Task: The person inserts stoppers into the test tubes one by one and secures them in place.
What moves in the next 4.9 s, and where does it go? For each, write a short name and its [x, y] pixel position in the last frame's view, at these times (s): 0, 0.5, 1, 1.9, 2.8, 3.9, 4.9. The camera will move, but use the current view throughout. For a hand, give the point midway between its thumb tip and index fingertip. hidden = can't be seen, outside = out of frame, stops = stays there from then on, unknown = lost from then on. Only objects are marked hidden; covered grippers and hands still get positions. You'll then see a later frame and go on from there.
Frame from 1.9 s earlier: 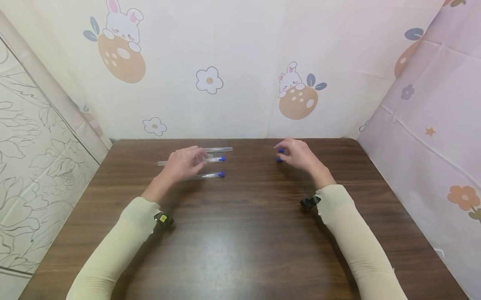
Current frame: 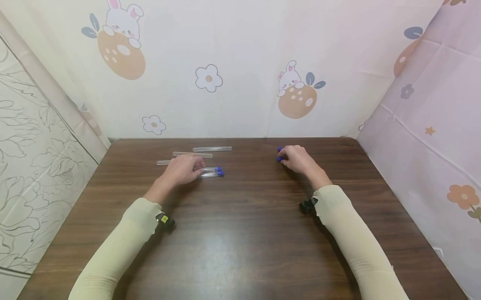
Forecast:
left hand: [209, 169] [210, 169] [209, 168] [206, 160] [196, 155] [185, 157] [184, 163]

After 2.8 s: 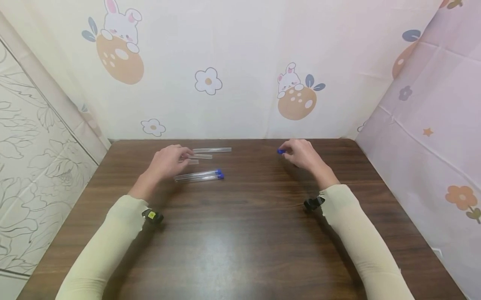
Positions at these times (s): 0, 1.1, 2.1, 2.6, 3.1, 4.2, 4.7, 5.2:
clear test tube: [177, 163] [177, 163] [177, 164] [177, 164] [179, 160] [184, 154] [187, 154] [191, 157]
left hand: [196, 157] [185, 159] [184, 165] [183, 165] [185, 160] [190, 154] [192, 156] [197, 158]

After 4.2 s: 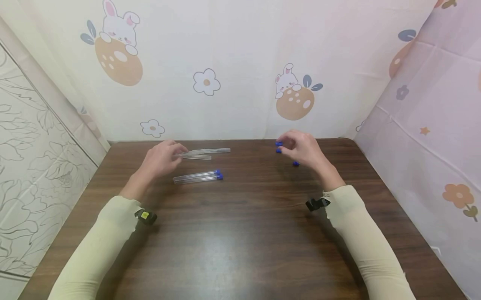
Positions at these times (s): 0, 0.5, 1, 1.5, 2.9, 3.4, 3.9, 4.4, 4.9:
clear test tube: [183, 155] [186, 155] [190, 157] [193, 158] [207, 157] [213, 158] [218, 159] stops
blue stopper: [280, 144] [278, 148] [277, 150] [274, 152] [262, 156] [257, 157] [251, 158] [248, 159] [246, 160]
left hand: [189, 155] [191, 157] [196, 159] [198, 160] [212, 158] [219, 158] [224, 160] [228, 161] [228, 161]
right hand: [287, 145] [287, 149] [284, 152] [283, 154] [270, 158] [264, 160] [258, 161] [255, 162] [254, 163]

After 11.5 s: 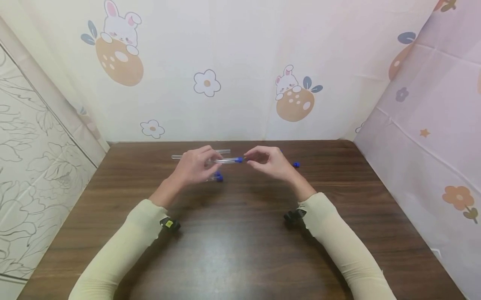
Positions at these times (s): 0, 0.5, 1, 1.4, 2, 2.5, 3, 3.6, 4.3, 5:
clear test tube: [216, 162] [209, 159] [200, 159] [197, 161] [193, 154] [192, 151] [193, 155] [194, 159] [195, 166] [194, 172]
blue stopper: [240, 159] [233, 157] [222, 156] [219, 158] [215, 149] [214, 147] [214, 150] [216, 156] [217, 162] [216, 169]
left hand: [227, 162] [220, 160] [211, 160] [207, 161] [203, 153] [203, 152] [203, 155] [204, 160] [206, 166] [205, 171]
right hand: [253, 160] [260, 158] [273, 156] [279, 155] [287, 148] [294, 146] [300, 151] [301, 155] [303, 162] [305, 166]

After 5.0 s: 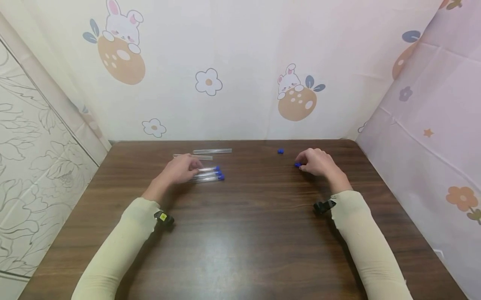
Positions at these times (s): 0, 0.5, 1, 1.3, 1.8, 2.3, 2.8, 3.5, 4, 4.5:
blue stopper: [298, 164] [297, 164] [298, 165] [298, 164] [295, 161] [291, 154] [287, 153] [280, 152] [277, 153] [274, 153]
left hand: [206, 170] [206, 170] [207, 170] [207, 169] [205, 165] [204, 156] [202, 154] [200, 153] [200, 154] [200, 157]
right hand: [306, 165] [306, 165] [307, 165] [307, 165] [304, 162] [301, 156] [297, 155] [290, 155] [286, 155] [283, 155]

